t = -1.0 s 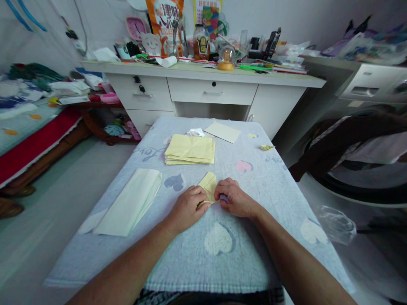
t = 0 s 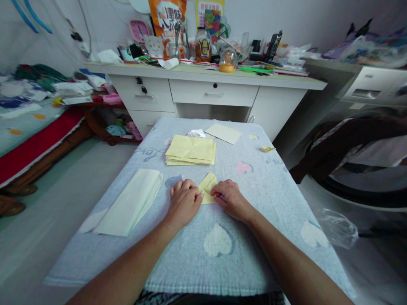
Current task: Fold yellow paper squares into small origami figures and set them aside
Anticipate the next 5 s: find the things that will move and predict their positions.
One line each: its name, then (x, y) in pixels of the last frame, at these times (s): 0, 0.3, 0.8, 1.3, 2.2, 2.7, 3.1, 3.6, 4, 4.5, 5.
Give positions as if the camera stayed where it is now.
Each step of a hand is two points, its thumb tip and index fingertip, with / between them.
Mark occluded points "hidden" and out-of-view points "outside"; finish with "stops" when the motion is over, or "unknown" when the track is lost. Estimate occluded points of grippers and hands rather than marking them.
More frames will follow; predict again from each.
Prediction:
folded yellow paper: (208, 188) (207, 188) (207, 188) (208, 188) (206, 189) (204, 191) (205, 191) (206, 191) (204, 192) (199, 190) (199, 195)
left hand: (201, 195)/(199, 200) (201, 195)/(197, 200) (201, 194)/(197, 200) (200, 194)/(205, 192) (199, 203)/(205, 191) (191, 204)/(206, 192) (192, 204)/(206, 193) (202, 199)/(203, 181) (205, 194)/(199, 169) (204, 188)/(204, 185) (205, 190)/(205, 190)
right hand: (217, 198)/(212, 198) (215, 197)/(209, 197) (215, 197)/(208, 195) (213, 196)/(208, 196) (204, 201)/(205, 193) (216, 201)/(207, 195) (223, 201)/(209, 194) (215, 194)/(217, 187) (213, 193)/(214, 194) stops

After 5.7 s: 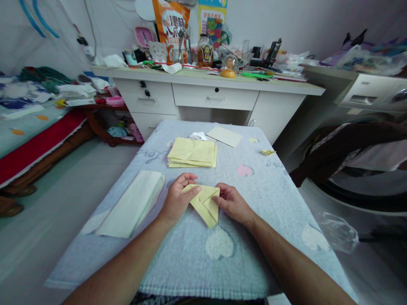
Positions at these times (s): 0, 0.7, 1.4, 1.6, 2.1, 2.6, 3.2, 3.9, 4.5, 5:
folded yellow paper: (205, 203) (211, 203) (215, 206) (214, 206) stops
left hand: (201, 187)/(195, 178) (202, 200)/(213, 197) (210, 207)/(216, 203) (210, 207)/(216, 202) (210, 208)/(215, 204) (212, 218)/(216, 202) (210, 211)/(214, 203) (207, 207)/(211, 202) (206, 204)/(206, 206) (206, 205)/(205, 204)
right hand: (212, 198)/(216, 198) (217, 195)/(217, 188) (216, 199)/(209, 189) (216, 199)/(210, 189) (216, 199)/(212, 185) (212, 216)/(214, 198) (214, 219)/(217, 204) (220, 216)/(217, 206) (221, 206)/(220, 207) (221, 205)/(221, 205)

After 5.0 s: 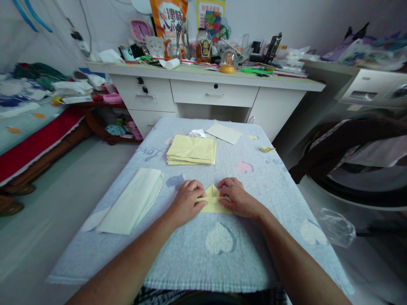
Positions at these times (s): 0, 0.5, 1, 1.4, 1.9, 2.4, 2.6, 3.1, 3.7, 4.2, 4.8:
left hand: (206, 201)/(205, 201) (210, 201)/(209, 203) (203, 198)/(198, 199) (196, 196)/(199, 194) (198, 205)/(202, 198) (197, 201)/(198, 197) (196, 201)/(198, 197) (198, 200)/(195, 197) (193, 199)/(196, 194) (205, 200)/(205, 189) (211, 203)/(212, 197)
right hand: (220, 201)/(221, 202) (215, 202)/(217, 203) (221, 199)/(225, 201) (225, 199)/(221, 199) (207, 199)/(215, 200) (208, 200)/(215, 199) (207, 199)/(215, 198) (210, 200)/(220, 187) (230, 195)/(230, 184) (214, 202)/(221, 183) (220, 207)/(222, 196)

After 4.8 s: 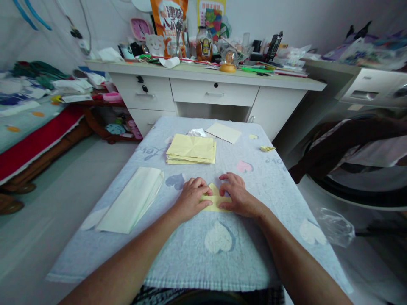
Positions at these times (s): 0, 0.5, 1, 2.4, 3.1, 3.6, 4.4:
folded yellow paper: (214, 199) (214, 199) (213, 198) (208, 200) (213, 184) (211, 189) (211, 189)
left hand: (210, 203)/(211, 197) (210, 199)/(210, 198) (209, 200)/(209, 198) (204, 200)/(201, 196) (210, 194)/(209, 184) (206, 200)/(211, 187) (201, 199)/(206, 195)
right hand: (220, 206)/(221, 196) (223, 201)/(224, 203) (216, 203)/(221, 197) (214, 195)/(218, 194) (215, 189)/(213, 185) (225, 194)/(219, 191) (228, 196)/(220, 193)

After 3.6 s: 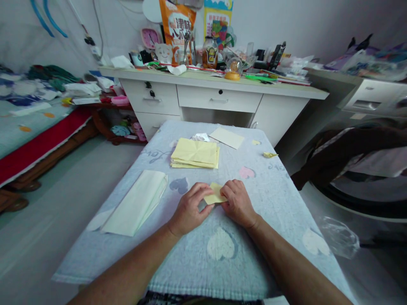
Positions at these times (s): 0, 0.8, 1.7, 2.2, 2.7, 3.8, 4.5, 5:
left hand: (210, 205)/(215, 193) (205, 204)/(209, 200) (207, 198)/(205, 200) (205, 195)/(202, 198) (203, 194)/(200, 197) (201, 191)/(197, 195) (199, 193)/(199, 194) (200, 196)/(198, 199)
right hand: (228, 199)/(222, 197) (231, 202)/(223, 198) (230, 196)/(230, 194) (230, 192)/(232, 195) stops

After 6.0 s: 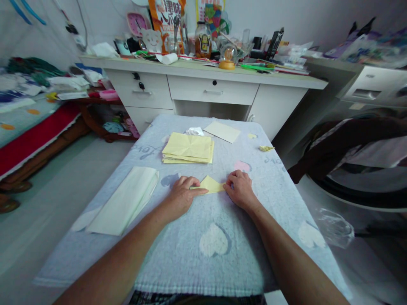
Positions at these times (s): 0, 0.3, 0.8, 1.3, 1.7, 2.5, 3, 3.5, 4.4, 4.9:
left hand: (195, 194)/(209, 193) (194, 194)/(209, 193) (188, 192)/(201, 183) (199, 191)/(200, 177) (192, 191)/(202, 180) (188, 195)/(204, 179) (194, 196)/(202, 177) (195, 190)/(201, 176) (198, 187)/(201, 187) (197, 194)/(201, 195)
right hand: (225, 185)/(227, 187) (219, 188)/(215, 184) (208, 190)/(210, 190) (204, 190)/(210, 187) (213, 189)/(217, 169) (218, 190)/(219, 180) (216, 193)/(214, 184) (214, 189)/(211, 185) (209, 192)/(213, 185) (211, 193)/(210, 185)

